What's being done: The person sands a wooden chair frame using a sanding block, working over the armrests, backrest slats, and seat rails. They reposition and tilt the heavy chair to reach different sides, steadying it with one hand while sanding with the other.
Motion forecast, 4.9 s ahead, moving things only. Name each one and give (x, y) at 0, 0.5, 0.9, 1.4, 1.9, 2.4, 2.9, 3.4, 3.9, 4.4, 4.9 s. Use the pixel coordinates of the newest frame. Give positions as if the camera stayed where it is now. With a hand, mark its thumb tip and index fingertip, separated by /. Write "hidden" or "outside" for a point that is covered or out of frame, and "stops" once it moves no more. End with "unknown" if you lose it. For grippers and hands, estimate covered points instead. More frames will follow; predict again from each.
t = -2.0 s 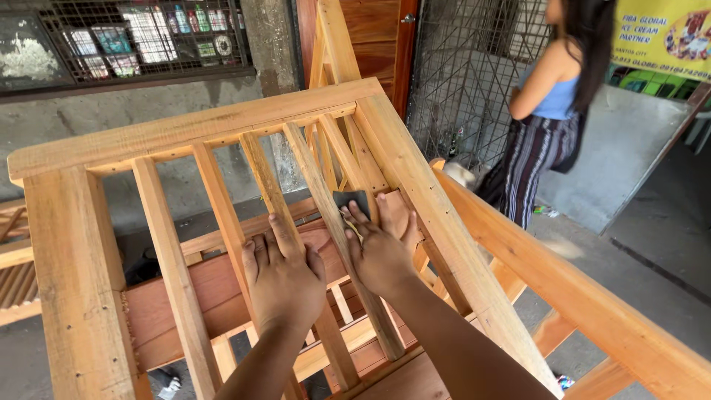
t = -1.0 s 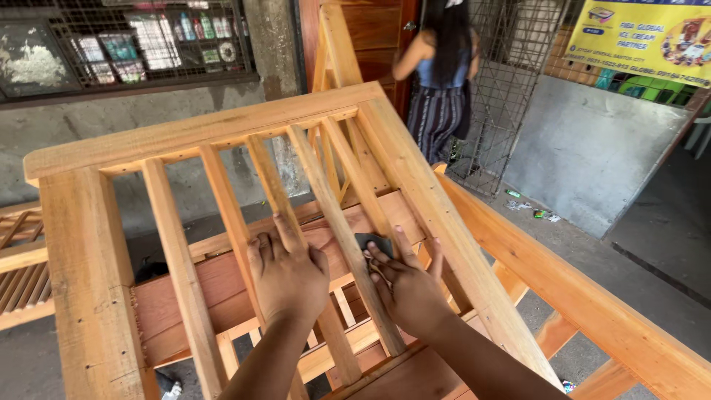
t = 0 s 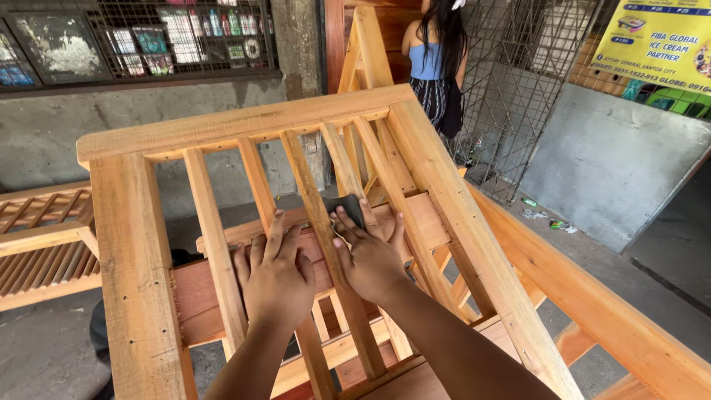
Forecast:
dark sandpaper sanding block: (345, 211) (346, 209) (349, 229) (349, 218) (352, 229) (353, 234) (347, 219) (346, 216) (352, 228) (352, 228) (354, 234)
right hand: (343, 246)/(338, 223) (340, 241)/(338, 220) (348, 267)/(349, 237) (347, 250)/(343, 229) (353, 263)/(352, 231) (353, 269)/(349, 238) (345, 254)/(342, 228) (346, 253)/(345, 225) (352, 266)/(347, 237) (352, 264)/(347, 235) (355, 269)/(351, 238)

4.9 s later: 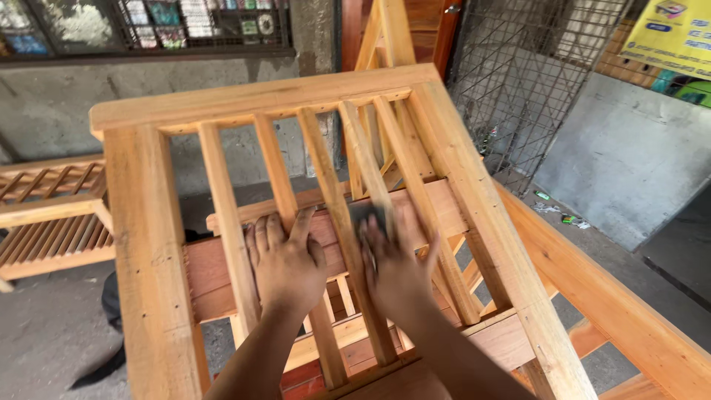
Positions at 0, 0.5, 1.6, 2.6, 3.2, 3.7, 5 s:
dark sandpaper sanding block: (368, 219) (419, 284) (359, 201) (353, 204) (351, 190) (349, 188) (368, 254)
left hand: (310, 241)/(305, 209) (389, 298)/(389, 292) (366, 225)/(349, 207) (372, 221)/(357, 204) (366, 204)/(353, 190) (361, 209)/(352, 200) (381, 295)/(366, 266)
right hand: (368, 255)/(365, 223) (426, 299)/(415, 275) (400, 229)/(407, 189) stops

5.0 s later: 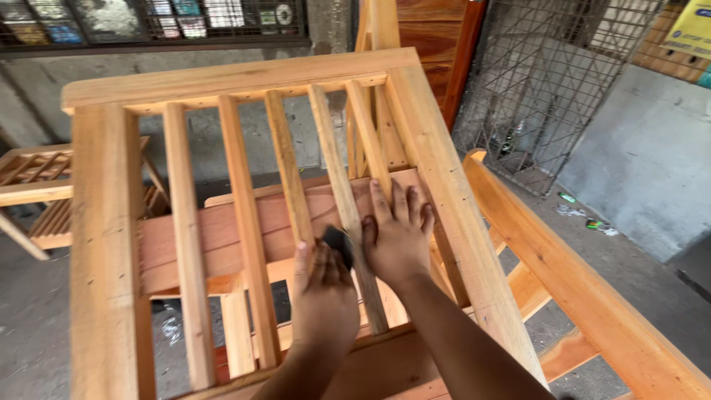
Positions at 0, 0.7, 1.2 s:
dark sandpaper sanding block: (336, 246) (284, 245) (294, 254)
left hand: (345, 288)/(332, 257) (292, 265)/(281, 223) (287, 273)/(284, 232)
right hand: (368, 220)/(375, 179) (316, 221)/(322, 178) (310, 235)/(317, 200)

